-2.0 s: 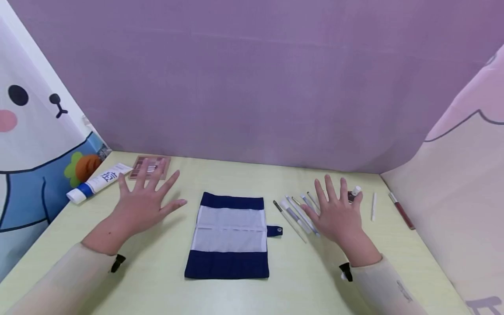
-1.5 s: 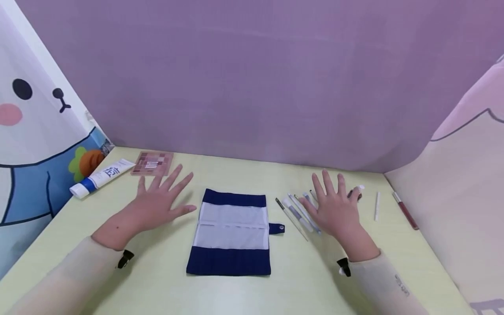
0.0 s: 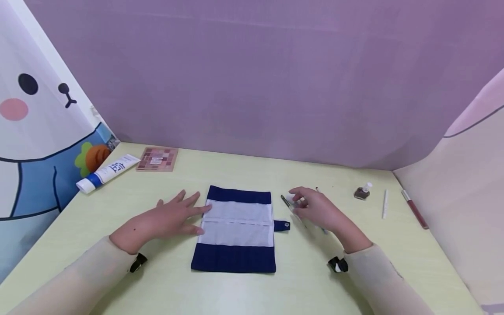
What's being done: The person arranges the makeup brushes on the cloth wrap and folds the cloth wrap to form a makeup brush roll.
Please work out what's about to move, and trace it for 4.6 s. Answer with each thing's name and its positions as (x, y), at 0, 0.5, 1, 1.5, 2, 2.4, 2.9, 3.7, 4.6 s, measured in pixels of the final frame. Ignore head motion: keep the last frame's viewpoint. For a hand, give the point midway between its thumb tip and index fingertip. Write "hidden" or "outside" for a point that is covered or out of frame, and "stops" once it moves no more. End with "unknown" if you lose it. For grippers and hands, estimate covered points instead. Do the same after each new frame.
thin cream brush with dark tip: (297, 216) (293, 216) (294, 215) (293, 216) (294, 213) (281, 203) (254, 192) (223, 190) (217, 208)
right hand: (290, 201) (287, 204) (288, 210) (287, 213) (287, 203) (276, 191) (252, 178) (223, 179) (215, 191)

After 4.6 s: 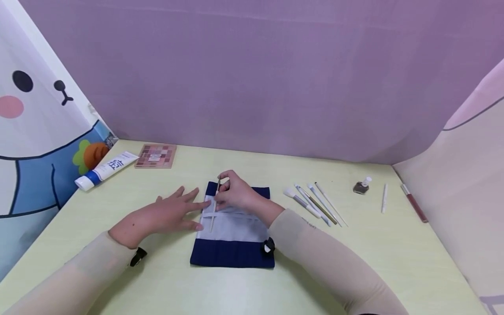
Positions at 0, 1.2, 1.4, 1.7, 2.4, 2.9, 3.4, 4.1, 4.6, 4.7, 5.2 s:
thin cream brush with dark tip: (216, 205) (214, 221) stops
thick white fluffy brush: (303, 205) (303, 205) (303, 205) (303, 205) (303, 205) (303, 205) (303, 202) (298, 196) (275, 187) (269, 186) (242, 185)
right hand: (214, 188) (228, 191) (247, 181) (275, 171) (299, 186) (296, 193) (293, 196) (290, 188) (271, 177) (265, 175) (241, 174)

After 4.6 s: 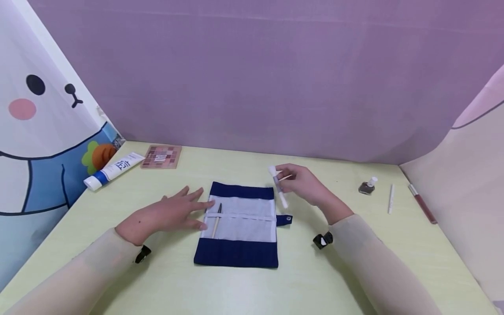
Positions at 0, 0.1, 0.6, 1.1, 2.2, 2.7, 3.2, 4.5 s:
thick white fluffy brush: (279, 186) (272, 185) (245, 185) (237, 191) (234, 203) (230, 215) (230, 222) (230, 222)
right hand: (274, 176) (269, 174) (244, 174) (235, 182) (232, 193) (229, 203) (233, 209) (297, 172)

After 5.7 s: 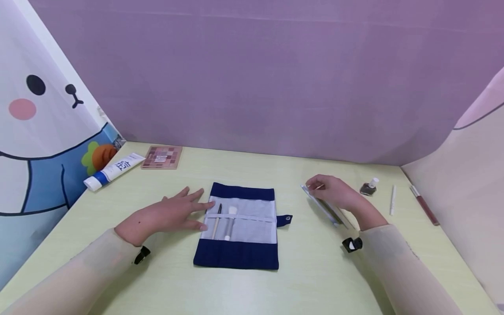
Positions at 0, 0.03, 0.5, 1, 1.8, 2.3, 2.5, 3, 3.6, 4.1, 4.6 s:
slim pale lavender brush: (320, 207) (320, 207) (318, 206) (316, 207) (313, 205) (290, 194) (277, 189) (259, 182) (249, 189) (247, 199) (243, 209)
right hand: (307, 189) (306, 190) (308, 199) (305, 195) (298, 192) (283, 177) (275, 170) (261, 163) (252, 173) (248, 182) (243, 191)

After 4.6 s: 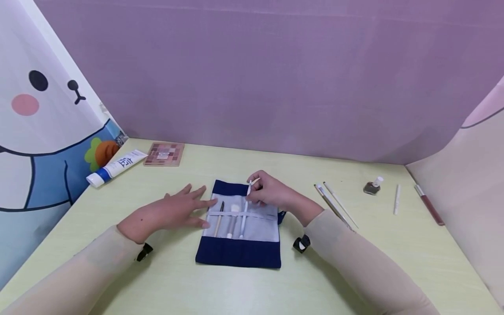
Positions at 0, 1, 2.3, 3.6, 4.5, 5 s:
slim pale lavender brush: (246, 207) (244, 219) stops
right hand: (246, 189) (253, 184) (321, 179) (319, 194) (316, 196) (311, 194)

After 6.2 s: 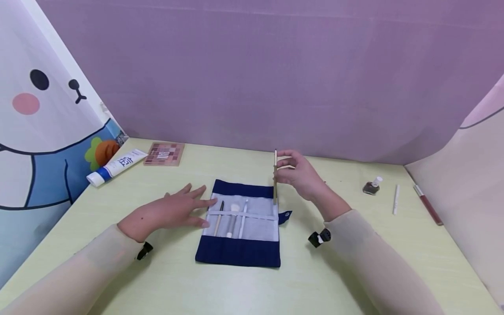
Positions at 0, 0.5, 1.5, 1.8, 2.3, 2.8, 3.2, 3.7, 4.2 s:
thin gold brush: (276, 178) (261, 187) (257, 207) (256, 218) stops
right hand: (275, 164) (262, 176) (255, 189) (253, 195) (255, 197) (279, 171) (309, 168) (328, 177) (331, 189)

